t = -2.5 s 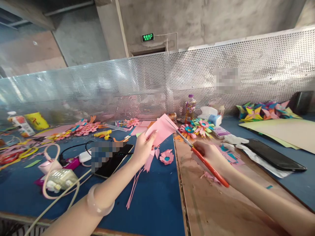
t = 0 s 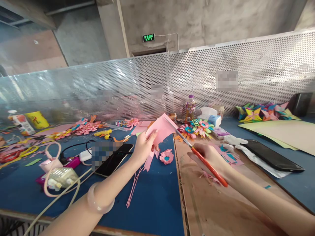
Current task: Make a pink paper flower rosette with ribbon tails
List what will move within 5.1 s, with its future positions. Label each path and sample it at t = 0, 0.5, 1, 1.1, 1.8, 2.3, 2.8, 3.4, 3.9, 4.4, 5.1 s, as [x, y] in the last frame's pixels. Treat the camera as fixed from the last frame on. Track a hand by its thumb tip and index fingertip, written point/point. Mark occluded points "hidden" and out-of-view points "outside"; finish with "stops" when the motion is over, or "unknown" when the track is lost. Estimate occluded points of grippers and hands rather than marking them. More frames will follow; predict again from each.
red-handled scissors: [198, 155] [197, 154] [191, 152] [190, 151] [191, 146] [190, 151] stops
pink paper sheet: [162, 128] [163, 130] [160, 128] [160, 128] [150, 123] [150, 122] [155, 125] stops
left hand: [159, 131]/[157, 138] [161, 132]/[159, 137] [158, 130]/[158, 130] [157, 130]/[158, 130] [148, 124]/[149, 123] [147, 123]/[147, 122] [152, 127]/[154, 125] [153, 128]/[154, 129] stops
right hand: [191, 154]/[198, 158] [188, 155]/[195, 158] [182, 148]/[189, 155] [181, 148]/[188, 155] [181, 146]/[187, 153] [181, 150]/[189, 156] [182, 151]/[190, 156] [183, 151]/[191, 156] stops

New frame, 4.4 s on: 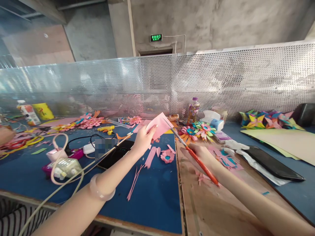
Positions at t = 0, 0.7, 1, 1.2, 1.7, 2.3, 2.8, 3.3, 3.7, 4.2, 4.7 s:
red-handled scissors: [192, 153] [192, 153] [192, 154] [192, 154] [192, 153] [190, 152] [190, 152] [190, 152] [188, 152] [185, 149] [190, 151]
pink paper sheet: [160, 125] [160, 125] [160, 126] [160, 126] [160, 126] [162, 128] [162, 127] [162, 128] [161, 129] [160, 133] [153, 139]
left hand: [157, 127]/[158, 127] [157, 127]/[158, 127] [157, 127]/[157, 128] [157, 127]/[158, 129] [157, 127]/[159, 129] [160, 128]/[161, 127] [160, 128]/[162, 129] [160, 128]/[162, 129] [160, 128]/[162, 127] [161, 131]/[161, 127] [153, 139]/[154, 140]
right hand: [184, 152]/[193, 158] [185, 152]/[193, 157] [185, 153]/[194, 157] [185, 153]/[194, 157] [185, 153]/[195, 157] [185, 155]/[190, 157] [183, 151]/[192, 157] [183, 151]/[192, 157] [183, 155]/[189, 157] [179, 149]/[187, 157] unknown

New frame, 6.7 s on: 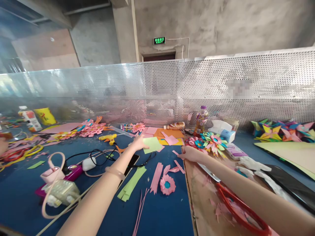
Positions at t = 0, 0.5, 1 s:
light green paper sheet: [152, 144] [148, 134] [144, 132]
short pink paper strip: [177, 154] [179, 160] [180, 166]
left hand: [150, 148]/[147, 137] [142, 137]/[141, 133] [136, 136]/[135, 133]
right hand: [178, 156]/[185, 159] [179, 161]/[186, 165] [180, 166]/[190, 172]

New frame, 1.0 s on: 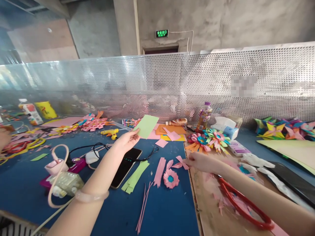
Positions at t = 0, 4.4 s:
red-handled scissors: [227, 187] [206, 153]
light green paper sheet: [146, 127] [173, 170]
left hand: [138, 131]/[137, 128] [170, 148]/[176, 149]
right hand: [182, 161]/[193, 167] [208, 160]/[208, 143]

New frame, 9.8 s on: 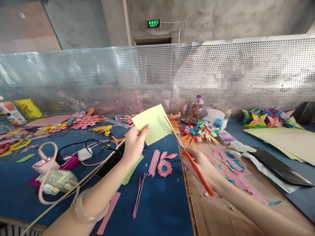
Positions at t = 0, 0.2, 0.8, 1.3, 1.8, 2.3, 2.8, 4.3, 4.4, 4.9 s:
left hand: [149, 126]/[149, 123] [149, 126]/[150, 124] [150, 126]/[148, 129] [150, 126]/[149, 129] [150, 126]/[149, 129] [149, 126]/[150, 126] [150, 126]/[151, 123] [147, 125]/[145, 132] [147, 125]/[146, 131] [149, 126]/[149, 125]

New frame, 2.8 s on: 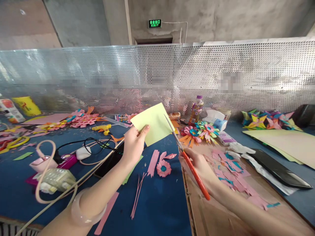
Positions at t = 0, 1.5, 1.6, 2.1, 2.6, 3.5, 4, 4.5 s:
left hand: [150, 126]/[150, 123] [147, 125]/[145, 132] [147, 125]/[145, 131] [149, 126]/[148, 125] [149, 126]/[149, 126] [150, 126]/[151, 122] [150, 125]/[151, 121] [152, 127]/[154, 122]

